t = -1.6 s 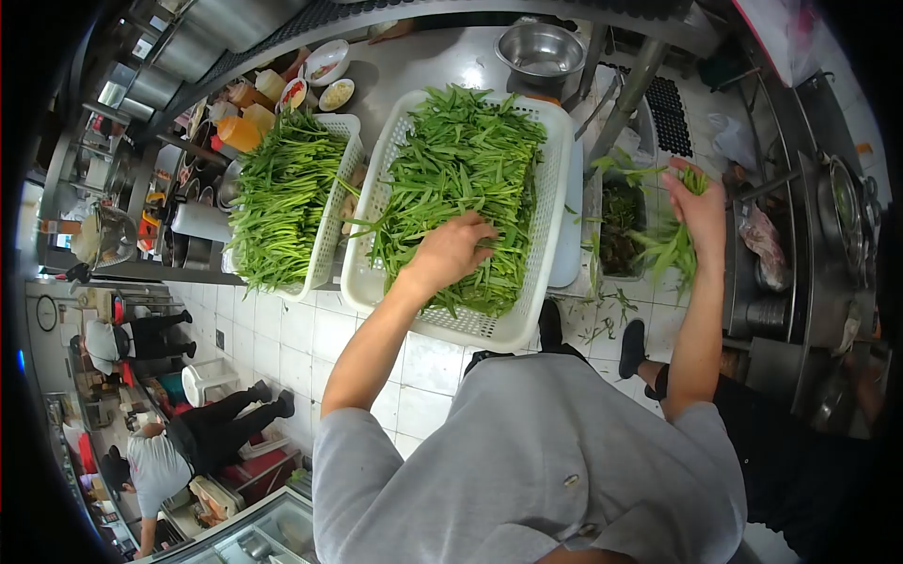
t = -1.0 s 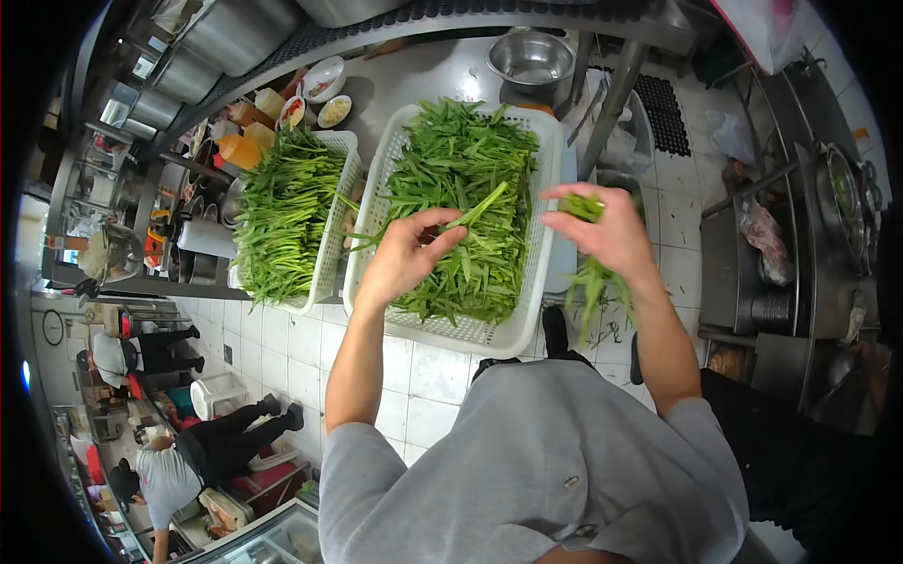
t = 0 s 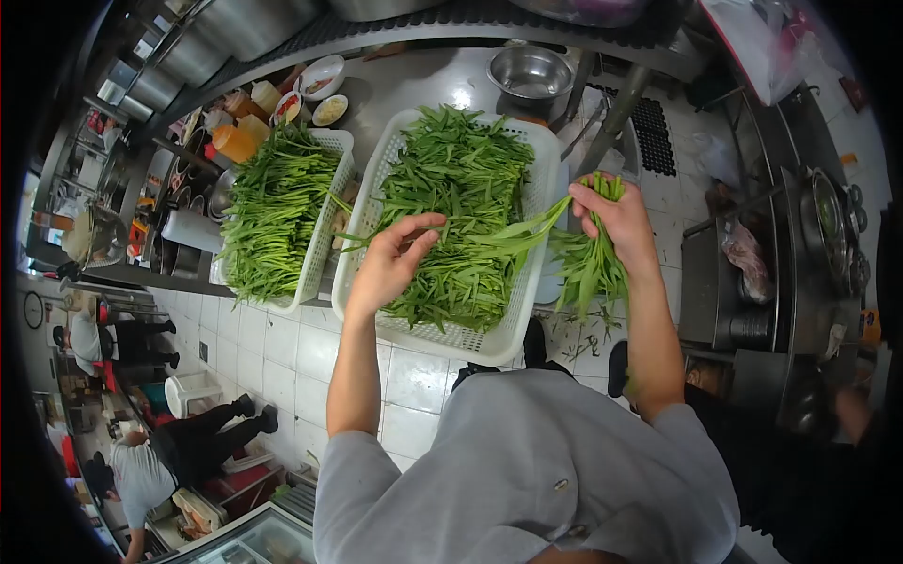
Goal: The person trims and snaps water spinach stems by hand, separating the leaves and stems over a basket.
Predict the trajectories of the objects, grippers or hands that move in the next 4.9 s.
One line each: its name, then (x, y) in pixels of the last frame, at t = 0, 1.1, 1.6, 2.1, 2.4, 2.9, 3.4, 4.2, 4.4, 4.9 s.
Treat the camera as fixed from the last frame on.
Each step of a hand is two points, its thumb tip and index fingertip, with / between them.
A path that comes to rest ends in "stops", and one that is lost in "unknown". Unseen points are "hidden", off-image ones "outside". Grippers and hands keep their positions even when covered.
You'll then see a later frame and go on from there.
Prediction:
bunch of water spinach: (595, 247) (570, 256) (579, 238) (568, 240) (567, 249) (642, 281) (582, 244) (661, 241) (669, 263) (651, 261)
water spinach stalk: hidden (453, 245) (482, 209) (511, 217) (513, 259) hidden hidden hidden hidden hidden
water spinach stalk: hidden hidden hidden hidden hidden hidden hidden hidden (467, 245) (402, 212)
left hand: (433, 236)/(440, 219) (445, 250)/(448, 235) (407, 246)/(407, 230) (490, 221)/(490, 201) (507, 207)/(509, 199) (543, 175)/(546, 165) (437, 246)/(436, 234) (468, 245)/(471, 235) (469, 257)/(471, 247) (388, 174)/(386, 184)
right hand: (574, 188)/(573, 194) (544, 215)/(545, 205) (566, 181)/(557, 173) (538, 197)/(532, 191) (536, 214)/(530, 189) (680, 239)/(675, 230) (584, 179)/(578, 176) (670, 193)/(673, 182) (663, 208)/(674, 193) (644, 205)/(644, 195)

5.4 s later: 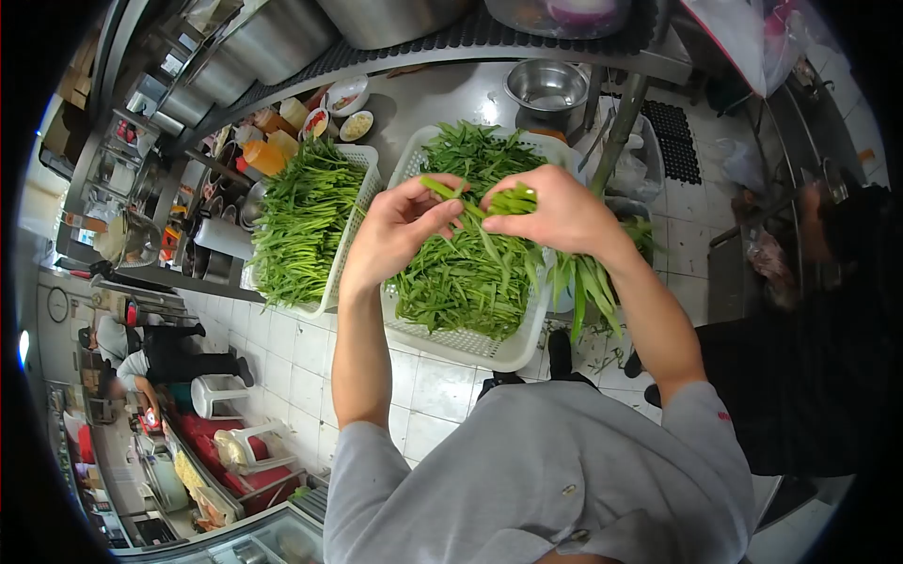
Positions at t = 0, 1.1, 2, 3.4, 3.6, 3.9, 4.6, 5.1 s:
bunch of water spinach: (567, 254) (563, 246) (579, 250) (584, 303) (567, 348) (536, 372) (562, 285) (564, 280)
water spinach stalk: (473, 211) (515, 216) (519, 232) hidden hidden hidden hidden hidden
small water spinach sprig: (378, 251) (378, 251) (378, 251) (378, 251) (378, 251) (378, 251) (382, 254) (414, 269)
left hand: (454, 206)/(459, 185) (499, 240)/(498, 216) (497, 259)/(501, 245) (571, 353)/(566, 295) (558, 373)/(562, 342) (537, 400)/(551, 370) (397, 272)/(395, 267) (393, 251)/(399, 244)
right hand: (493, 218)/(496, 207) (523, 192)/(527, 202) (551, 194)/(543, 191) (557, 310)/(570, 266) (568, 350)/(570, 339) (560, 388)/(543, 354) (584, 231)/(574, 227) (575, 239)/(574, 228)

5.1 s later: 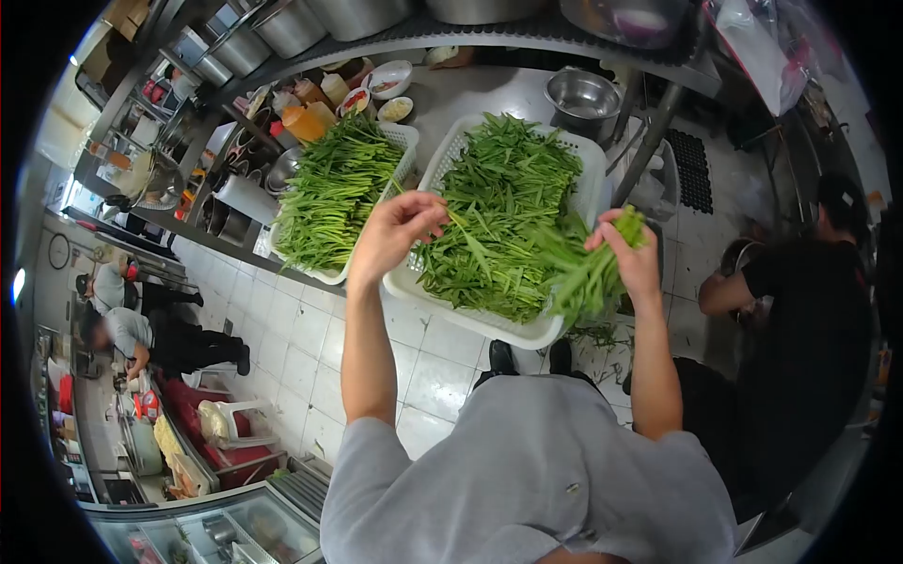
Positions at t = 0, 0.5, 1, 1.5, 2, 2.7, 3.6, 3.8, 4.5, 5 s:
bunch of water spinach: (595, 262) (704, 364) (691, 363) (671, 359) (681, 370) (665, 361) (658, 336) (652, 301) (608, 240) (597, 254)
small water spinach sprig: (460, 231) (637, 255) hidden hidden hidden hidden hidden hidden hidden hidden
handful of water spinach: hidden hidden (501, 274) (493, 274) (493, 224) (499, 268) hidden hidden hidden hidden
water spinach stalk: hidden hidden hidden hidden hidden hidden (487, 191) (516, 192) (558, 223) hidden
left hand: (443, 211)/(447, 207) (603, 226)/(607, 210) (513, 282)/(524, 258) (508, 305)/(546, 256) (490, 239)/(505, 183) (506, 200)/(512, 197) (469, 162)/(475, 148) (494, 168)/(498, 161) (513, 187)/(514, 171) (524, 185)/(528, 184)
right hand: (609, 225)/(608, 215) (755, 329)/(752, 324) (731, 330)/(727, 322) (697, 325)/(692, 317) (705, 336)/(701, 330) (689, 324)/(685, 316) (677, 301)/(674, 295) (647, 266)/(646, 263) (582, 179)/(576, 184) (560, 217)/(568, 215)

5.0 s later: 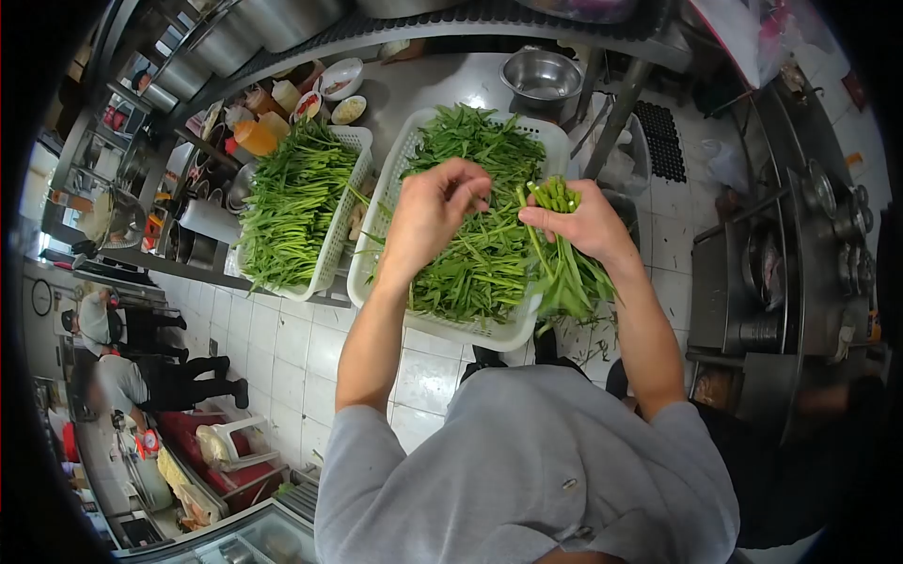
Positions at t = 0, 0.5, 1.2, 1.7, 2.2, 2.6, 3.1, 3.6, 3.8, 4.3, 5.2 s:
bunch of water spinach: (564, 251) (578, 237) (603, 226) (547, 237) (653, 237) (616, 238) (548, 225) (547, 231) (566, 216) (590, 218) (519, 202)
water spinach stalk: hidden hidden (433, 197) (496, 200) hidden hidden hidden hidden hidden hidden hidden
left hand: (478, 184)/(483, 182) (478, 239)/(487, 227) (434, 186)/(440, 176) (499, 211)/(501, 175) (496, 229)/(495, 221) (491, 235)/(492, 225) (490, 199)/(500, 192) (491, 199)/(498, 195) (478, 199)/(484, 194) (496, 224)/(492, 212) (463, 170)/(460, 167)
right hand: (521, 216)/(530, 212) (574, 179)/(566, 180) (598, 177)/(591, 159) (502, 195)/(507, 185) (646, 179)/(653, 165) (596, 184)/(599, 169) (504, 171)/(505, 167) (514, 174)/(511, 174) (578, 147)/(567, 147) (621, 160)/(614, 153) (456, 144)/(460, 141)

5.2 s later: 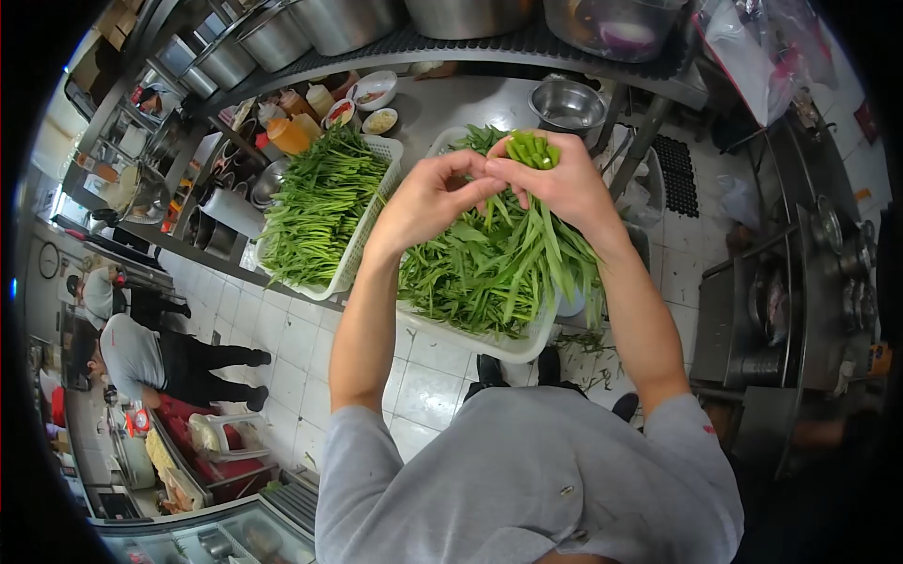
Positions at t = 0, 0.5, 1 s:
bunch of water spinach: (547, 219) (592, 212) (612, 257)
left hand: (498, 186)/(495, 183) (450, 248)/(455, 234) (483, 241)/(467, 240)
right hand: (495, 161)/(498, 159) (599, 147)/(593, 151) (606, 194)/(606, 194)

